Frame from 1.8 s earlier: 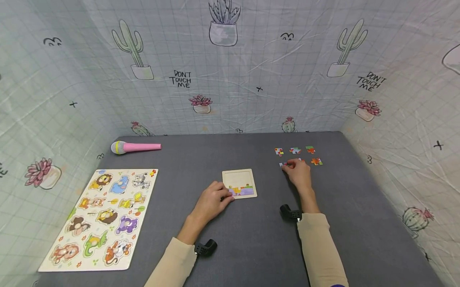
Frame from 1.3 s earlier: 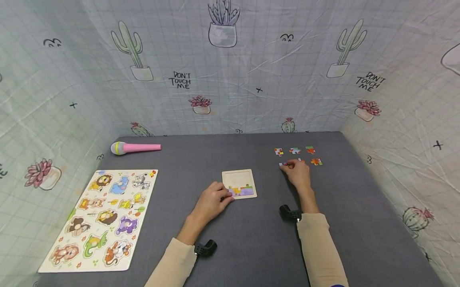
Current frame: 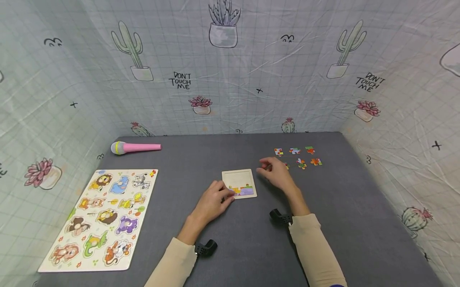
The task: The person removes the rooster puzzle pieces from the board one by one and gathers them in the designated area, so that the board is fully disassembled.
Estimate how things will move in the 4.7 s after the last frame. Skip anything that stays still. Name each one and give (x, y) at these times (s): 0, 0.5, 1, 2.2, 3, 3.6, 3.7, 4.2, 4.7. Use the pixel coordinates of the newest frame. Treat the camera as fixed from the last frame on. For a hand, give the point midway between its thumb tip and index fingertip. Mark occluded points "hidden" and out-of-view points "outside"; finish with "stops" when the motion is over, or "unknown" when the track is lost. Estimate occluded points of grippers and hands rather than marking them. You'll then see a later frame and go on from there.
purple jigsaw piece with green tab: (248, 190) (248, 190) (248, 190) (248, 191) (247, 191) (255, 184) (257, 182) (273, 172) (293, 171)
right hand: (258, 166) (248, 178) (246, 186) (246, 186) (247, 187) (252, 179) (255, 177) (272, 170) (294, 167)

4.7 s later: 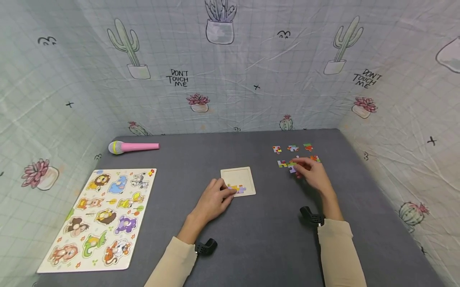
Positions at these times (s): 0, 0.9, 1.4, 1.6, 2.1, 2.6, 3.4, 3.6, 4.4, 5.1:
purple jigsaw piece with green tab: (292, 168) (319, 171) (321, 173) stops
right hand: (293, 164) (323, 168) (327, 171) (327, 171) (329, 168) (316, 161) (281, 162) (273, 164) (247, 178) (240, 188)

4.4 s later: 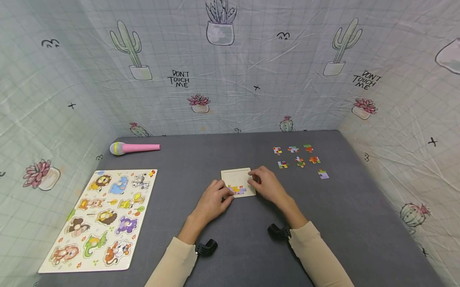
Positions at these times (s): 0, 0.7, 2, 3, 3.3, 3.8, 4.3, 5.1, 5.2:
yellow and purple jigsaw piece: (239, 190) (239, 190) (238, 189) (253, 180) (260, 174) (278, 168) (296, 166) (305, 175) (305, 175)
right hand: (247, 178) (240, 189) (240, 190) (254, 177) (262, 172) (280, 165) (299, 163) (309, 172) (309, 173)

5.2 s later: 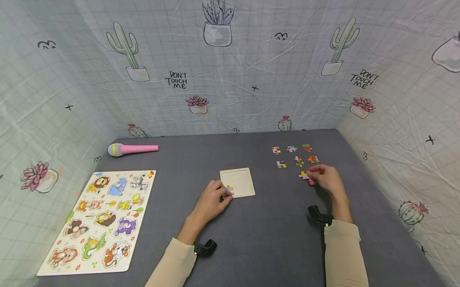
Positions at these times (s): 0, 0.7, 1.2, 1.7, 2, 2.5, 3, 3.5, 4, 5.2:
left hand: (230, 197) (230, 197) (230, 197) (228, 194) (227, 193) (222, 190) stops
right hand: (308, 173) (307, 175) (307, 170) (291, 166) (276, 168) (250, 177) (232, 188) (229, 192) (229, 192) (233, 187)

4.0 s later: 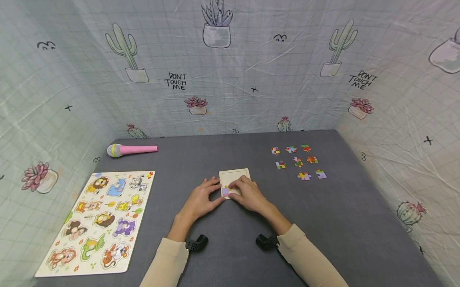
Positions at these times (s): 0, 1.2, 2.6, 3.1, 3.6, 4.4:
lilac corner jigsaw piece: (226, 191) (231, 188) (272, 169) (285, 170) (286, 178) (285, 179)
right hand: (228, 193) (232, 188) (272, 167) (286, 168) (286, 176) (286, 178)

